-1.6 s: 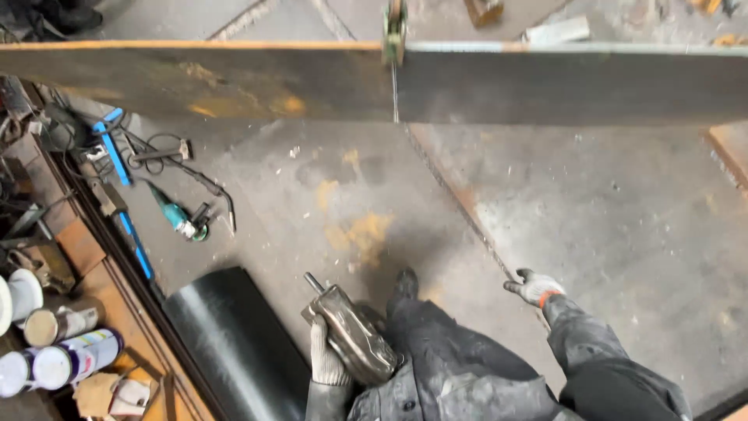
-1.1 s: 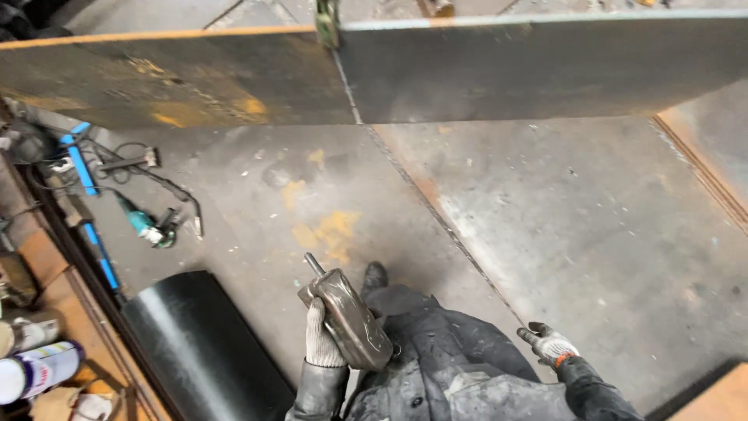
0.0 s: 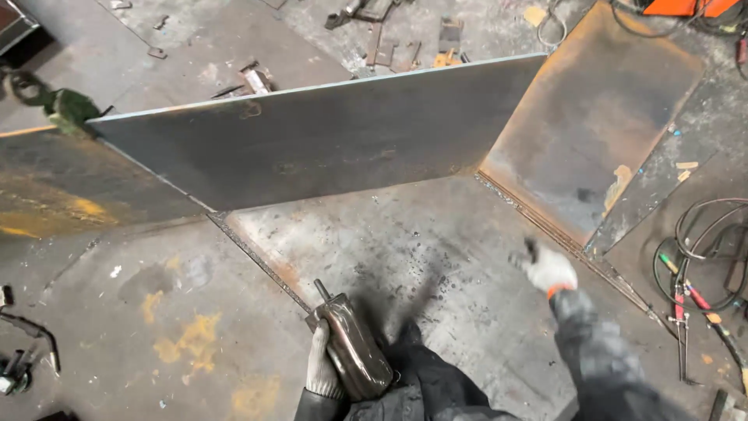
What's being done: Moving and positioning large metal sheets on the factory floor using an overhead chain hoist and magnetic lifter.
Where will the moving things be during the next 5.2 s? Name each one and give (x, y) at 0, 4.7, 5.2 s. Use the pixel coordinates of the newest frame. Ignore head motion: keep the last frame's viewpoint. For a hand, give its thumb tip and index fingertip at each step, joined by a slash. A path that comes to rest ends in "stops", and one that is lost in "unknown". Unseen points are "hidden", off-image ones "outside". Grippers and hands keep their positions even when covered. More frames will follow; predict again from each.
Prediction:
plastic-wrapped hoist remote control: (354, 347) (489, 406) outside
left hand: (320, 323)/(347, 316) outside outside

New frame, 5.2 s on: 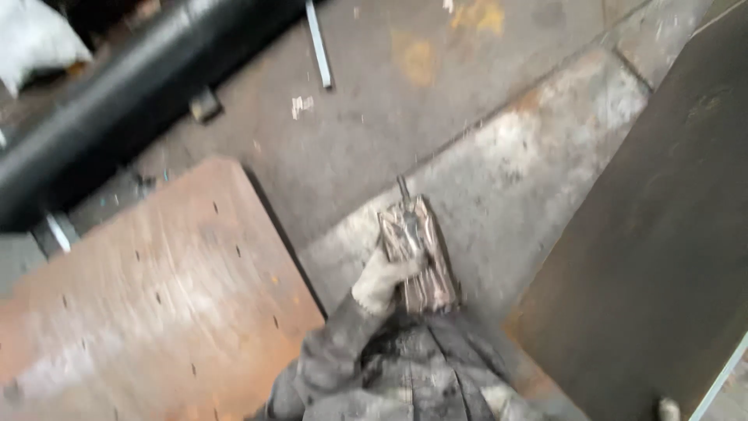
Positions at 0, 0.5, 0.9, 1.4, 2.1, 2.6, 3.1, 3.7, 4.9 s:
plastic-wrapped hoist remote control: (418, 255) (387, 156) (347, 83) (323, 37) (341, 11) outside outside outside outside
large welded steel sheet: hidden hidden (598, 162) (582, 175) (561, 193) (496, 143) (450, 53) outside (411, 36)
left hand: (422, 266)/(418, 229) (388, 156)/(391, 147) (346, 81)/(354, 80) (321, 33)/(331, 37) (335, 5)/(348, 7) outside outside outside outside

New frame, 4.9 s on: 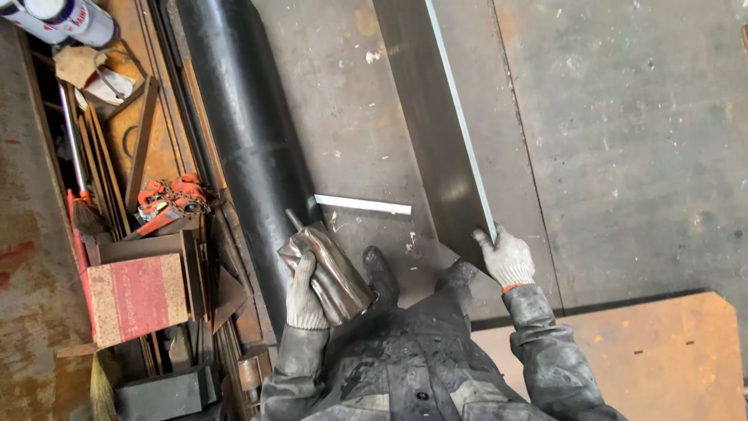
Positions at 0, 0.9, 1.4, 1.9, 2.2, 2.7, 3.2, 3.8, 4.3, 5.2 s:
plastic-wrapped hoist remote control: (328, 275) (324, 281) (331, 278) (339, 267) (343, 267) (342, 275) (346, 275) (335, 278) (344, 277) (358, 290)
large welded steel sheet: (435, 123) (448, 103) (450, 92) (443, 83) (429, 89) (429, 88) (427, 85) (447, 64) (453, 66) (487, 9)
left hand: (308, 258)/(314, 246) (301, 262)/(312, 252) (311, 261)/(318, 253) (322, 249)/(329, 240) (326, 249)/(331, 241) (323, 255)/(328, 247) (328, 257)/(333, 246) (319, 258)/(326, 253) (327, 257)/(333, 249) (358, 276)/(364, 264)
right hand: (476, 233)/(491, 227) (489, 231)/(504, 226) (491, 229)/(507, 229) (489, 232)/(503, 232) (478, 233)/(493, 232) (477, 231)/(491, 229) (472, 225)/(486, 223) (528, 200)/(545, 209) (533, 195)/(557, 195) (399, 262)/(384, 256)

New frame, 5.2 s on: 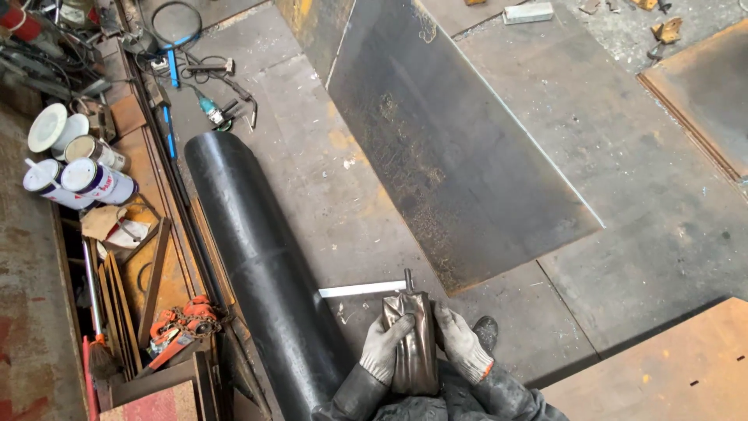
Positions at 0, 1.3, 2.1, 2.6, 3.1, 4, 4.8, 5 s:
plastic-wrapped hoist remote control: (411, 343) (575, 331) outside outside outside outside outside outside
left hand: (407, 320)/(410, 310) (594, 306)/(591, 303) outside outside outside outside outside outside
right hand: (442, 308)/(427, 311) (604, 314)/(580, 310) outside outside outside outside outside outside

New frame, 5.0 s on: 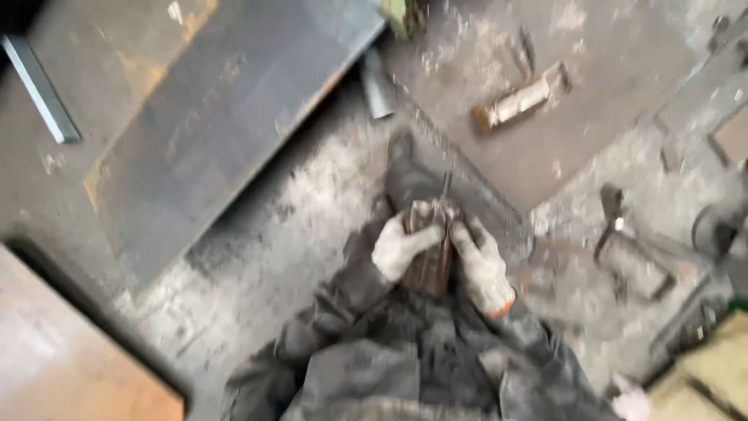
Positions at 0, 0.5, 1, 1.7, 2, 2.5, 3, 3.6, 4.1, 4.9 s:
plastic-wrapped hoist remote control: (430, 248) (411, 241) (425, 245) (426, 243) (426, 241) (424, 242) (437, 246) (436, 247) (432, 249) (473, 302)
left hand: (434, 238)/(439, 223) (420, 231)/(422, 211) (432, 238)/(432, 219) (432, 228)/(434, 215) (432, 225)/(437, 210) (428, 225)/(430, 208) (441, 227)/(446, 212) (442, 227)/(447, 213) (435, 227)/(440, 217) (462, 261)/(470, 266)
right hand: (454, 234)/(451, 221) (436, 218)/(434, 202) (449, 220)/(446, 208) (454, 219)/(449, 206) (457, 221)/(452, 209) (446, 225)/(438, 209) (462, 227)/(457, 216) (462, 226)/(452, 214) (455, 230)/(456, 219) (510, 311)/(502, 285)

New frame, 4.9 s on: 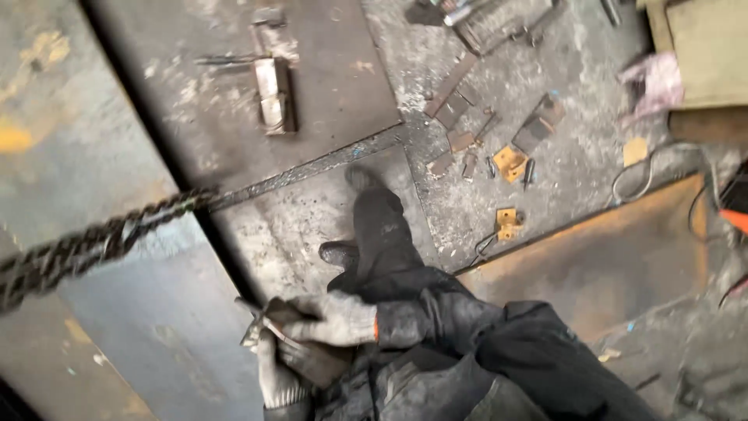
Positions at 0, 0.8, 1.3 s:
plastic-wrapped hoist remote control: (300, 343) (337, 322) (243, 280)
left hand: (261, 338)/(276, 319) (304, 302)/(318, 286) (241, 299)/(251, 286)
right hand: (292, 336)/(286, 310) (394, 221)/(386, 226) (467, 135)/(467, 140)

